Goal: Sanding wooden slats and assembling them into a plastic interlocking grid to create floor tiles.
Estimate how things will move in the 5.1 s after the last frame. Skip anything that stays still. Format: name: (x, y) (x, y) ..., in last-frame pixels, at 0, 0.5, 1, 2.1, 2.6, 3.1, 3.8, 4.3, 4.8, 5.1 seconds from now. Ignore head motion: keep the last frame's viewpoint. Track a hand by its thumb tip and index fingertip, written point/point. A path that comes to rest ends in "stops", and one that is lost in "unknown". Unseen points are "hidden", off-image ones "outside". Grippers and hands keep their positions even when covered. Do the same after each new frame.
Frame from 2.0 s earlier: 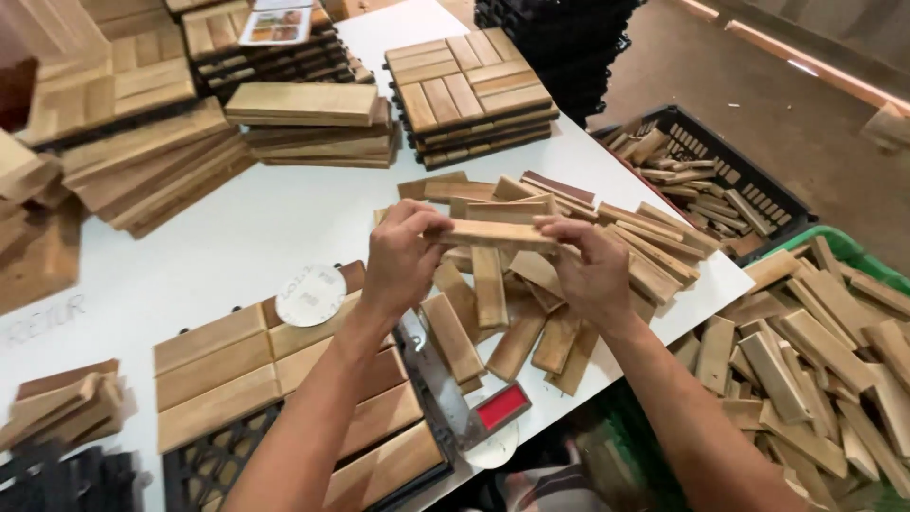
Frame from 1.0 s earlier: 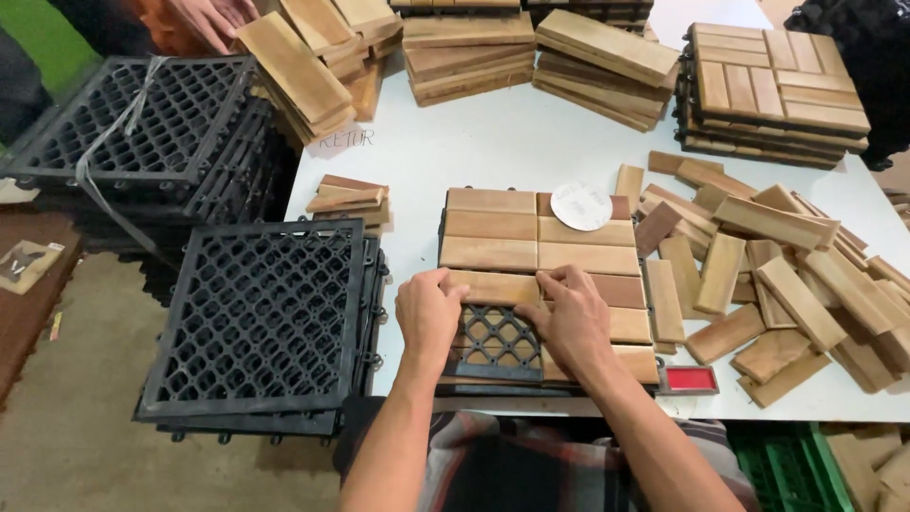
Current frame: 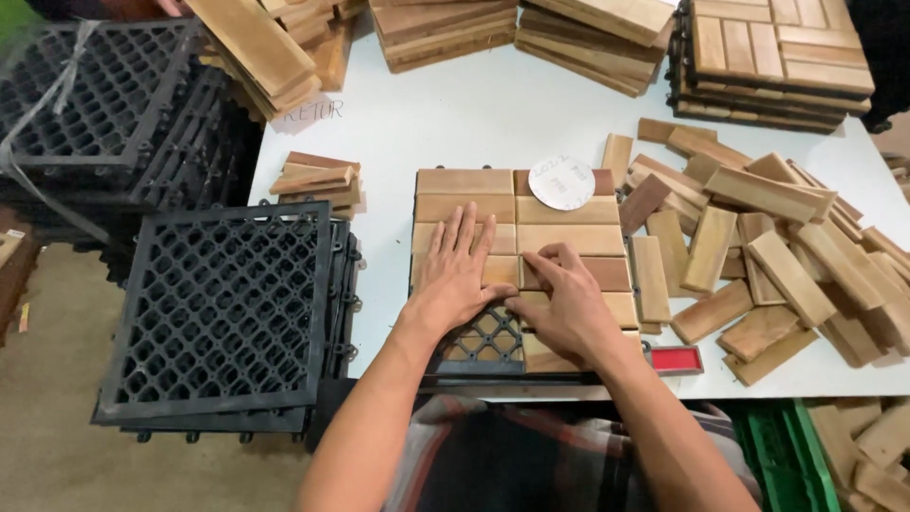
light wooden slat: (839, 265) (839, 265) (862, 273) (509, 296) (470, 311) (476, 308) (491, 308) stops
left hand: (520, 291)/(491, 220) (632, 288)/(599, 217) (779, 277)/(789, 233) (480, 315)/(475, 256) (436, 338)/(429, 291) (480, 339)/(444, 253) (524, 293)/(484, 230) (524, 281)/(485, 227) (682, 299)/(670, 241) (731, 288)/(696, 234)
right hand: (507, 309)/(526, 258) (670, 259)/(689, 234) (829, 294)/(864, 260) (530, 317)/(544, 282) (495, 331)/(504, 299) (501, 334)/(526, 272) (525, 296)/(553, 249) (524, 292)/(554, 243) (803, 277)/(815, 266) (781, 302)/(803, 280)

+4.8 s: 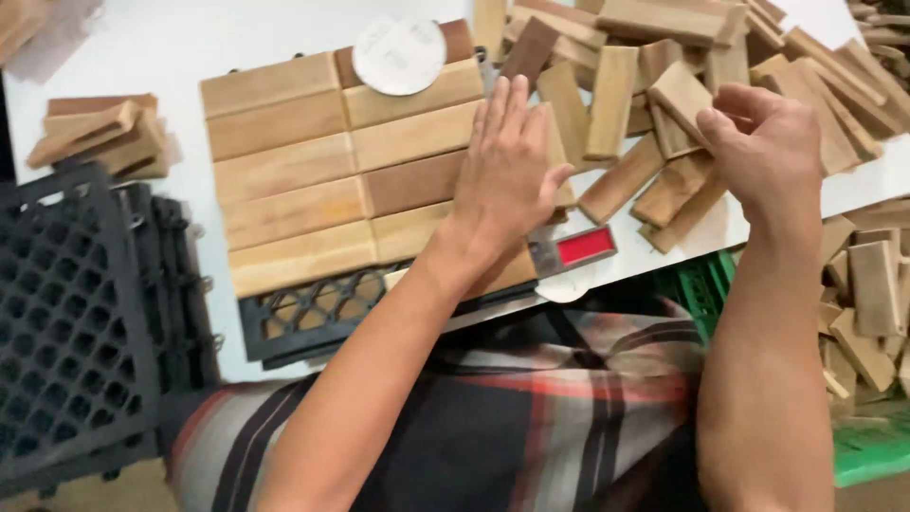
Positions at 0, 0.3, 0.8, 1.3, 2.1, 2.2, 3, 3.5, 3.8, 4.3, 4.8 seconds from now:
pale wooden slat: (688, 105) (698, 104) (724, 56) (376, 200) (252, 347) (252, 347) (278, 322) (286, 320) (307, 311) (316, 308) (316, 308)
yellowish wooden slat: (611, 102) (606, 80) (552, 61) (306, 174) (357, 172) (419, 180) (617, 131) stops
left hand: (572, 175)/(546, 104) (640, 143)/(594, 86) (560, 57)/(570, 59) (291, 187)/(296, 172) (302, 211)/(318, 194) (355, 229)/(367, 213) (279, 349)/(255, 305) (282, 346)/(261, 287) (293, 341)/(283, 294) (353, 300)/(304, 232) (351, 203)/(306, 139)
right hand: (703, 112)/(718, 93) (691, 146)/(715, 113) (667, 116)/(695, 97) (431, 224)/(420, 165) (406, 193)/(409, 126) (413, 188)/(416, 129) (393, 296)/(386, 265) (409, 311)/(404, 263) (411, 312)/(427, 249) (376, 315)/(366, 237) (415, 304)/(417, 193)

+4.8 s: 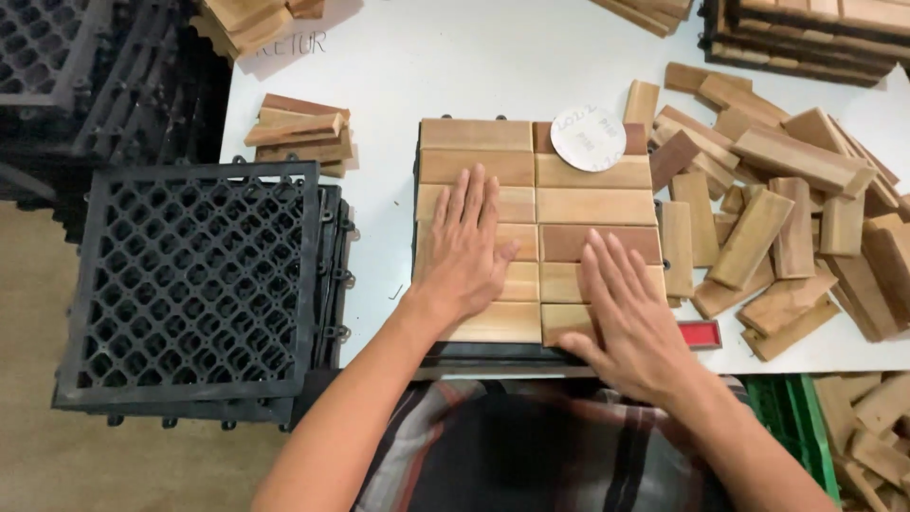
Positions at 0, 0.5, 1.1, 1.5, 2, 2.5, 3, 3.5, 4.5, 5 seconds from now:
pale wooden slat: (488, 321) (488, 321) (488, 325) (466, 325) (479, 334) (480, 236) (510, 227) (493, 241) (522, 237) (523, 247)
round sanding disc, white back and maroon face: (587, 138) (587, 138) (552, 148) (524, 253) (536, 251) (532, 239) (559, 174) (524, 231) (582, 207) (574, 206)
left hand: (520, 243)/(493, 182) (522, 208)/(492, 149) (504, 352)/(509, 311) (504, 342)/(498, 320) (512, 356)/(506, 315) (508, 205)/(502, 211) (527, 234)/(521, 253) (526, 243)/(493, 253) (528, 246)/(518, 263) (530, 257)/(515, 276)
right hand: (553, 342)/(581, 250) (543, 207)/(579, 158) (557, 180)/(559, 170) (514, 284)/(518, 263) (554, 282)/(525, 250) (526, 254)/(514, 221) (583, 195)/(534, 169) (552, 260)/(500, 225) (601, 226)/(565, 188) (599, 228)/(562, 190)

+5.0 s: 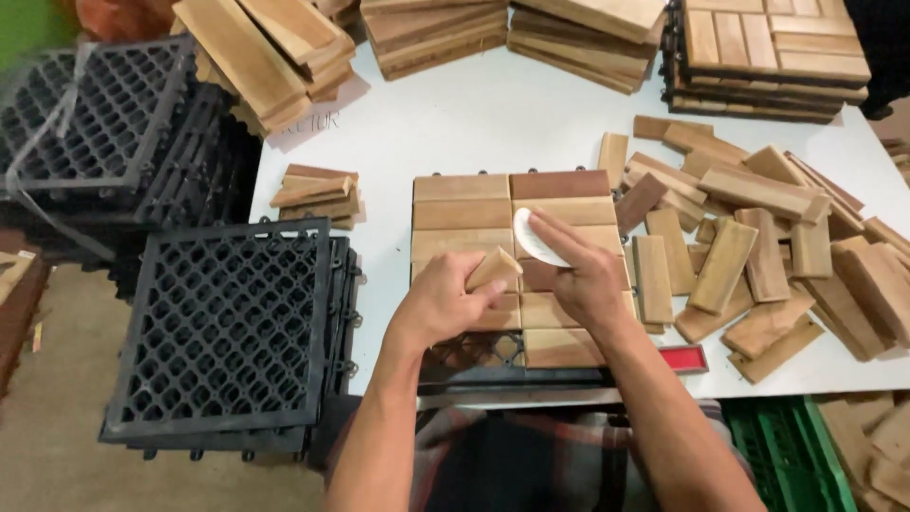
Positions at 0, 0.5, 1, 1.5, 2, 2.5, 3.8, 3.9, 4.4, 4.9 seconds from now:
pale wooden slat: (489, 273) (489, 275) (463, 286) (459, 255) (459, 256) (484, 266) (483, 253) (475, 253) (485, 259) (419, 231)
round sanding disc, white back and maroon face: (540, 238) (534, 248) (555, 242) (566, 263) (536, 266) (578, 245) (561, 258) (578, 259) (576, 262) (510, 279)
left hand: (504, 283)/(493, 301) (506, 284)/(485, 303) (445, 224)/(500, 256) (392, 216)/(437, 202) (441, 240)/(426, 222) (484, 250)/(480, 237) (509, 246)/(504, 237) (487, 245)/(493, 233) (486, 250)/(496, 243) (410, 214)/(419, 210)
right hand: (569, 256)/(530, 225) (551, 262)/(519, 232) (551, 252)/(557, 229) (562, 284)/(558, 228) (531, 267)/(540, 227) (614, 219)/(592, 192) (571, 220)/(537, 194) (593, 222)/(567, 186) (597, 223)/(558, 185) (514, 287)/(498, 243)

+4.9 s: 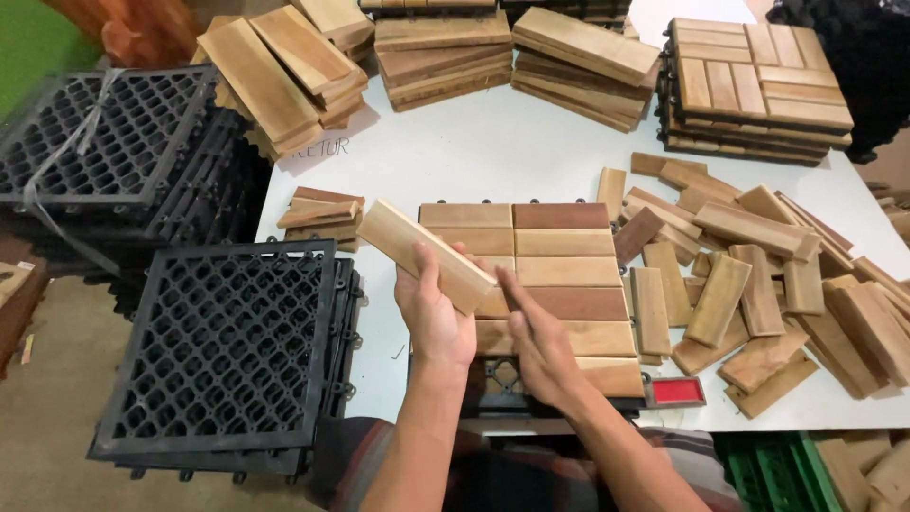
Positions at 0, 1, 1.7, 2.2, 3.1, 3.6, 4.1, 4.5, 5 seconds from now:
pale wooden slat: (428, 256) (448, 270) (443, 275) (447, 266) (451, 270) (472, 303) (463, 324) (468, 339) (471, 359)
round sanding disc, white back and maroon face: (515, 306) (502, 309) (542, 284) (535, 289) (505, 301) (570, 281) (546, 276) (514, 297) (560, 271)
left hand: (420, 239)/(429, 236) (467, 265)/(457, 254) (455, 265)/(444, 247) (464, 259)/(450, 239) (417, 257)/(462, 232) (456, 274)/(499, 303) (463, 300)/(475, 331) (479, 312)/(482, 345) (476, 368)/(480, 355)
right hand: (518, 313)/(504, 270) (496, 318)/(497, 282) (544, 296)/(532, 264) (532, 308)/(529, 270) (514, 331)/(506, 285) (572, 292)/(562, 259) (554, 284)/(532, 269) (525, 303)/(498, 293) (531, 285)/(530, 262)

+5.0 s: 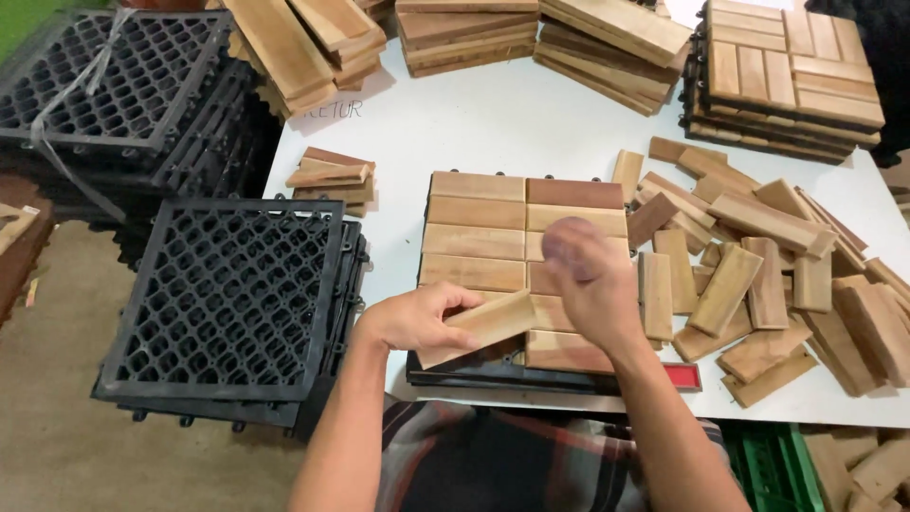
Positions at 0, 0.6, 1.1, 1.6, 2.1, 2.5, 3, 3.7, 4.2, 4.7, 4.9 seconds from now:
pale wooden slat: (476, 329) (468, 345) (461, 341) stops
round sanding disc, white back and maroon face: (572, 249) (573, 246) (573, 246) (587, 237) stops
metal try square with red handle: (677, 375) (677, 375) (677, 375) (648, 361) (669, 285) (527, 308) (486, 299) (472, 299) (479, 298) (553, 305) (557, 301)
left hand: (480, 339)/(484, 326) (444, 371)/(451, 335) (575, 340)/(548, 257) (600, 275)/(577, 221) (565, 245)/(550, 209) (523, 167)/(503, 131) (511, 173)/(502, 159) (506, 174)/(506, 159) (515, 173)/(512, 162) (582, 173)/(573, 161) (584, 180)/(575, 167)
right hand: (541, 260)/(543, 236) (488, 370)/(502, 336) (639, 281)/(644, 278) (628, 339)/(646, 333) (683, 299)/(690, 309) (538, 317)/(548, 325) (486, 294)/(507, 315) (486, 296)/(507, 314) (507, 294)/(527, 312) (570, 299)/(591, 319) (567, 302)/(586, 322)

